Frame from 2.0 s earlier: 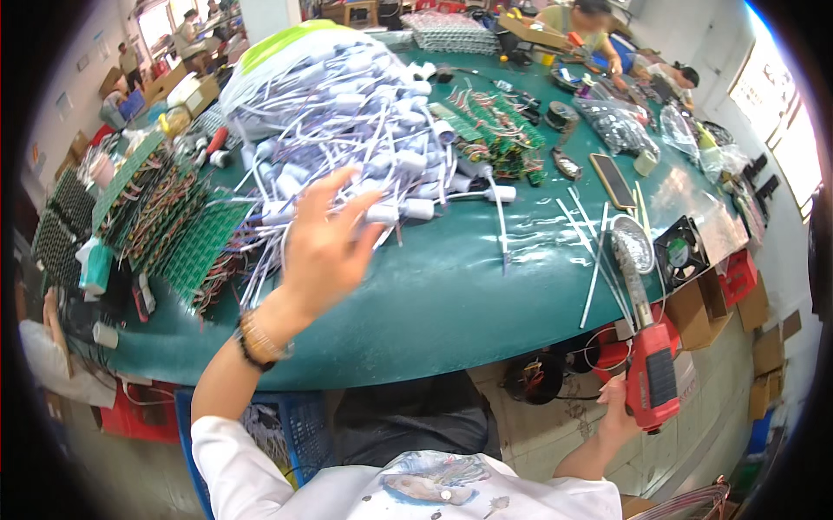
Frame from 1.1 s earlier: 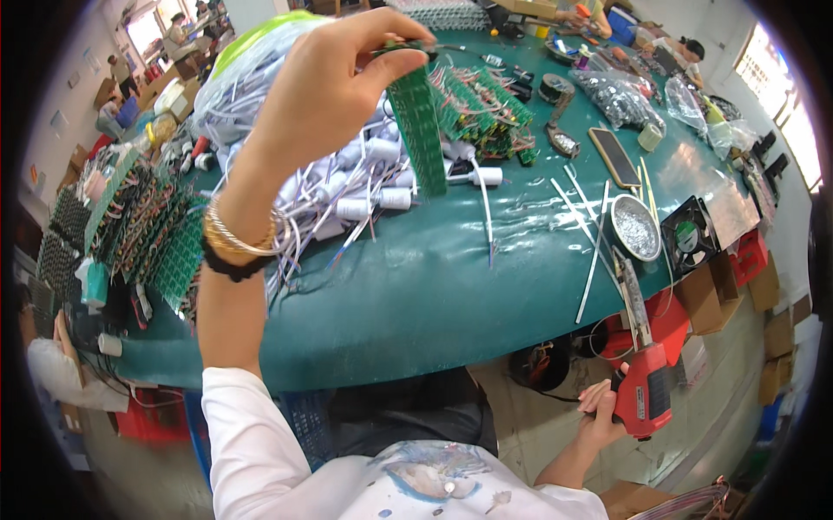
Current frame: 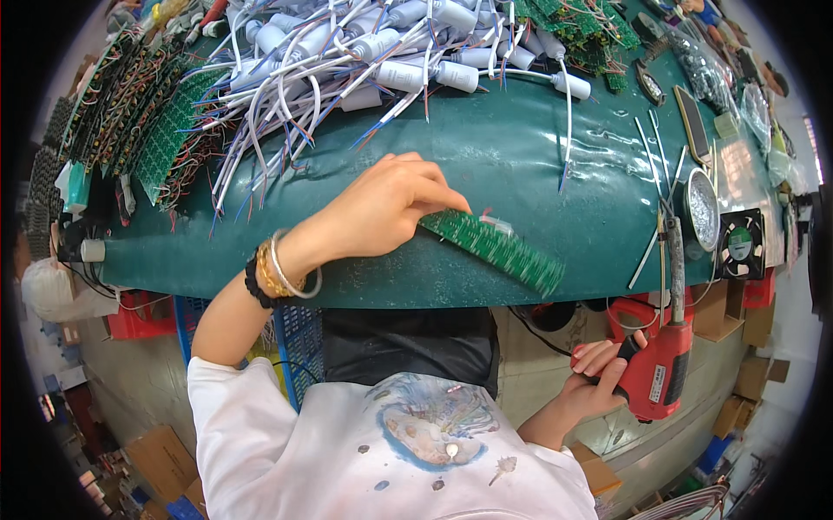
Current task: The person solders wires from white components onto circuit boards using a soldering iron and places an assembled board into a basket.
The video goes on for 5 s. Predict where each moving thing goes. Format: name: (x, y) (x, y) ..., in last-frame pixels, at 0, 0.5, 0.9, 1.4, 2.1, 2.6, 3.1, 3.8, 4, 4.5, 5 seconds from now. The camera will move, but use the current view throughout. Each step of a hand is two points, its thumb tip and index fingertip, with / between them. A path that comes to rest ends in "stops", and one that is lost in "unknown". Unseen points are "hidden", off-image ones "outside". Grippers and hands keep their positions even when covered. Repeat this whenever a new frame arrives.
red soldering gun: (662, 359) (583, 340) (570, 333) (569, 331) (598, 349) (601, 354) (623, 364) (630, 362) (622, 357) (618, 358) (610, 369)
green circuit board strip: (495, 247) (485, 239) (496, 231) (493, 233) stops
white wired socket: hidden hidden hidden hidden hidden (305, 293) (270, 319) hidden hidden hidden hidden
white wired socket: hidden hidden hidden hidden hidden hidden hidden hidden hidden (275, 34) (300, 209)
wide white wired socket: hidden hidden hidden hidden hidden hidden hidden hidden hidden (214, 30) (298, 125)
white wired socket: hidden hidden hidden hidden hidden hidden hidden hidden hidden (259, 79) (252, 160)
left hand: (424, 205)/(457, 201) (472, 261)/(495, 225) (487, 256)/(509, 221) (471, 246)/(502, 215) (357, 103)/(344, 101) (278, 281)/(268, 223) (214, 268)/(218, 257) (260, 177)/(244, 162) (282, 113)/(249, 88) (172, 99)/(164, 82) (248, 240)/(237, 203)
right hand: (622, 359)/(642, 328) (531, 322)/(555, 295) (526, 314)/(549, 292) (521, 316)/(551, 295) (547, 331)/(579, 310) (548, 339)/(587, 319) (572, 348)/(612, 333) (580, 349)/(615, 332) (588, 342)/(616, 328) (578, 345)/(606, 328) (563, 352)/(594, 330)

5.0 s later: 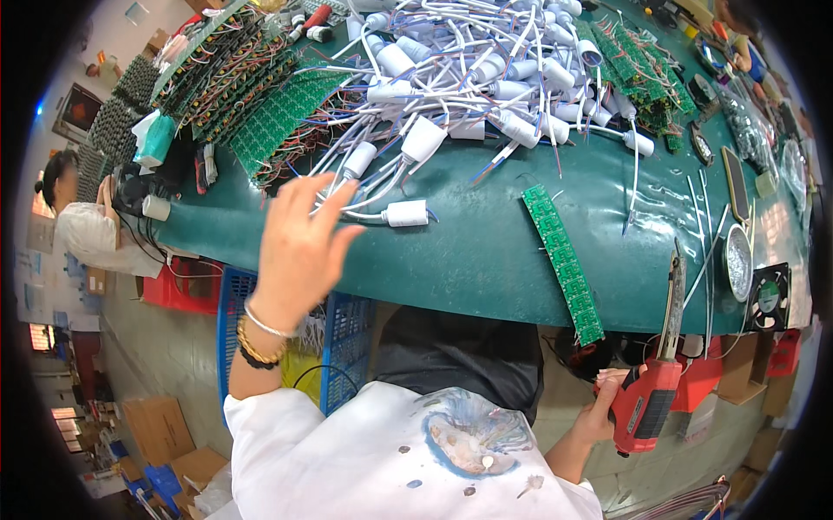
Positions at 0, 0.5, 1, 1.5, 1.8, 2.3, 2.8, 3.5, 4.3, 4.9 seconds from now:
red soldering gun: (648, 395) (614, 389) (593, 388) (590, 378) (604, 369) (596, 366) (596, 356) (619, 355) (612, 330) (615, 331)
white wired socket: (407, 213) (501, 299) (499, 383) (498, 370) (498, 360) (498, 356) (499, 317) (499, 202) (505, 196) hidden
left hand: (349, 230)/(351, 194) (492, 308)/(510, 282) (494, 389)/(502, 372) (499, 375)/(490, 370) (516, 363)/(505, 356) (515, 366)/(509, 356) (516, 314)/(515, 303) (510, 198)/(498, 197) (511, 197)/(500, 193) (510, 197)/(501, 191)
right hand: (610, 378)/(638, 360) (548, 378)/(573, 355) (518, 383)/(520, 380) (512, 374)/(516, 378) (530, 366)/(576, 325) (525, 357)/(527, 355) (529, 349)/(538, 346) (571, 385)/(595, 333) (561, 365)/(572, 334) (567, 373)/(579, 325)

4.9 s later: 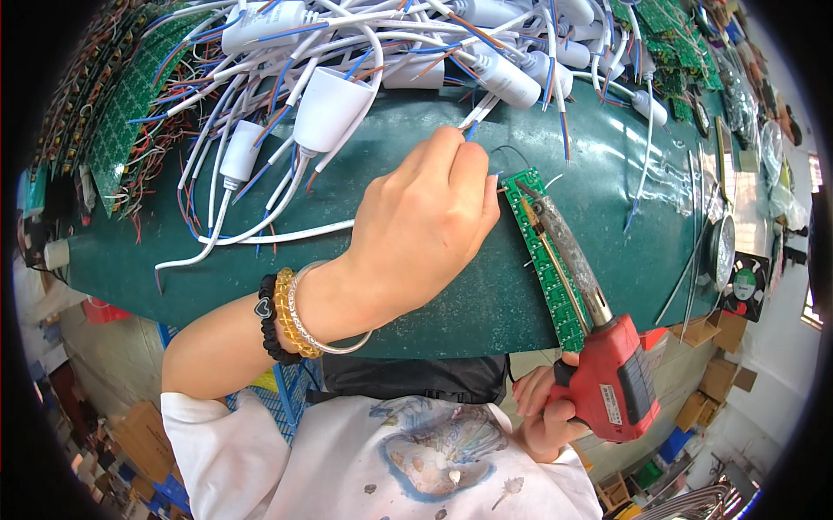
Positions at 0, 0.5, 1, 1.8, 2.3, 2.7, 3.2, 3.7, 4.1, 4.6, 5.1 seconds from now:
right hand: (557, 422)/(566, 346) (556, 405)/(553, 347) (558, 406)/(561, 334) (567, 411)/(567, 333) (564, 411)/(569, 332) (569, 410)/(568, 330) (572, 408)/(568, 329) (569, 415)/(558, 352) (562, 408)/(558, 345) (555, 408)/(558, 347) (555, 413)/(562, 342)

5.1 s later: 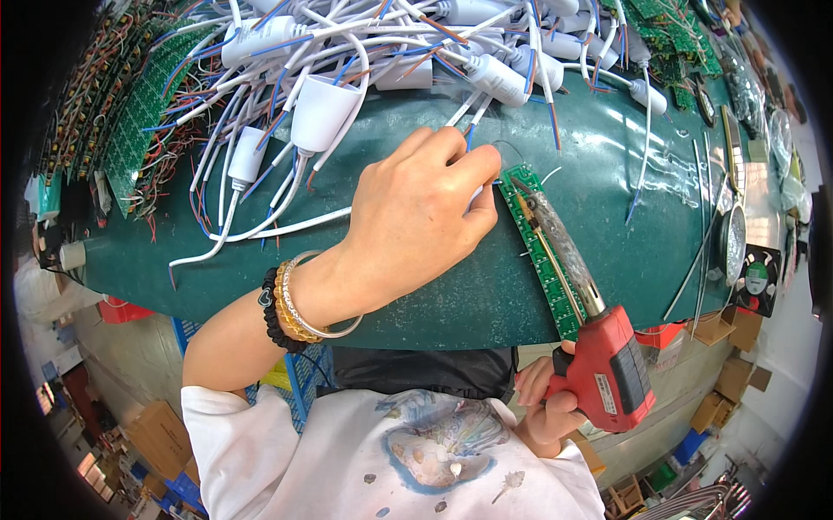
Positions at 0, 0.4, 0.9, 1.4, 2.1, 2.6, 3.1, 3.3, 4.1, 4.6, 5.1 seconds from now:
red soldering gun: (609, 360) (609, 362) (609, 365) (614, 367) (625, 377) (619, 381) (621, 379) (621, 381) (618, 377) stops
wide white wired socket: (323, 113) (323, 113) (323, 113) (323, 113) (338, 104) (455, 223) hidden hidden hidden hidden hidden
left hand: (472, 190)/(475, 181) (467, 191)/(473, 182) (469, 188)/(471, 182) (475, 185)/(474, 179) (361, 109)/(329, 80) (474, 244)/(483, 234) (478, 214)/(481, 205) (482, 207)/(485, 196) (478, 211)/(485, 200) stops
right hand: (555, 409)/(565, 337) (560, 415)/(567, 332) (564, 411)/(566, 332) (574, 413)/(577, 336) (592, 419)/(592, 343) (576, 424)/(580, 344) (576, 431)/(583, 348) (575, 437)/(581, 350) (562, 424)/(576, 350) (569, 419)/(576, 341) (575, 421)/(577, 344)

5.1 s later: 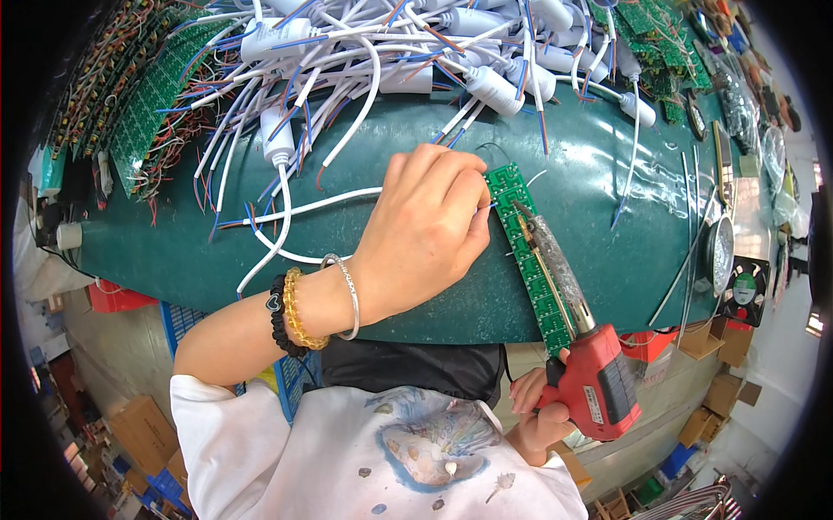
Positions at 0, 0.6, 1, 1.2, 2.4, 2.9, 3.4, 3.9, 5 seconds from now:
red soldering gun: (597, 374) (588, 375) (596, 377) (600, 379) (541, 373) (595, 390) (607, 393) (604, 386) (600, 379)
white wired socket: (277, 134) (277, 134) (277, 134) (277, 134) (353, 260) (451, 285) (483, 239) hidden (485, 233)
left hand: (473, 213)/(476, 202) (472, 215)/(478, 206) (472, 214)/(477, 207) (472, 213)/(476, 208) (359, 254)/(358, 229) (463, 288)/(464, 281) (488, 237)/(489, 228) (489, 229)/(487, 222) (488, 230)/(488, 221)
right hand: (560, 418)/(562, 345) (549, 416)/(554, 352) (557, 417)/(564, 345) (566, 416)/(571, 347) (484, 395)/(523, 364) (533, 407)/(555, 362) (551, 420)/(575, 357) (557, 433)/(569, 362) (556, 419)/(570, 344)

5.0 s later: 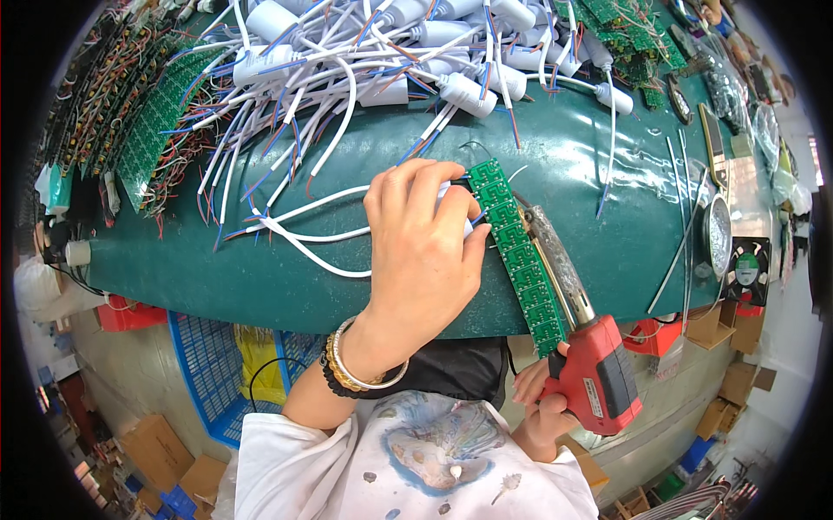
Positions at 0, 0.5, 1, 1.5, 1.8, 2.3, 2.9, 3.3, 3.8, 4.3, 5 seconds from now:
red soldering gun: (596, 367) (595, 368) (597, 369) (599, 372) (598, 370) (586, 359) (600, 370) (605, 381) (611, 389) (608, 397) (593, 376)
white wired socket: (467, 229) hidden hidden hidden hidden hidden (440, 236) (440, 236) hidden hidden hidden
white wired socket: (467, 94) (467, 94) (467, 94) (467, 94) (467, 94) (467, 94) (464, 189) (460, 264) (462, 230) (486, 228) hidden
right hand: (552, 409)/(564, 335) (549, 414)/(559, 336) (571, 412)/(565, 368) (560, 419)/(570, 351) (553, 411)/(570, 344) (532, 366)/(559, 330) (544, 375)/(576, 340) (546, 388)/(578, 345) (550, 402)/(578, 353) (562, 437)/(578, 358) (560, 415)/(552, 376)

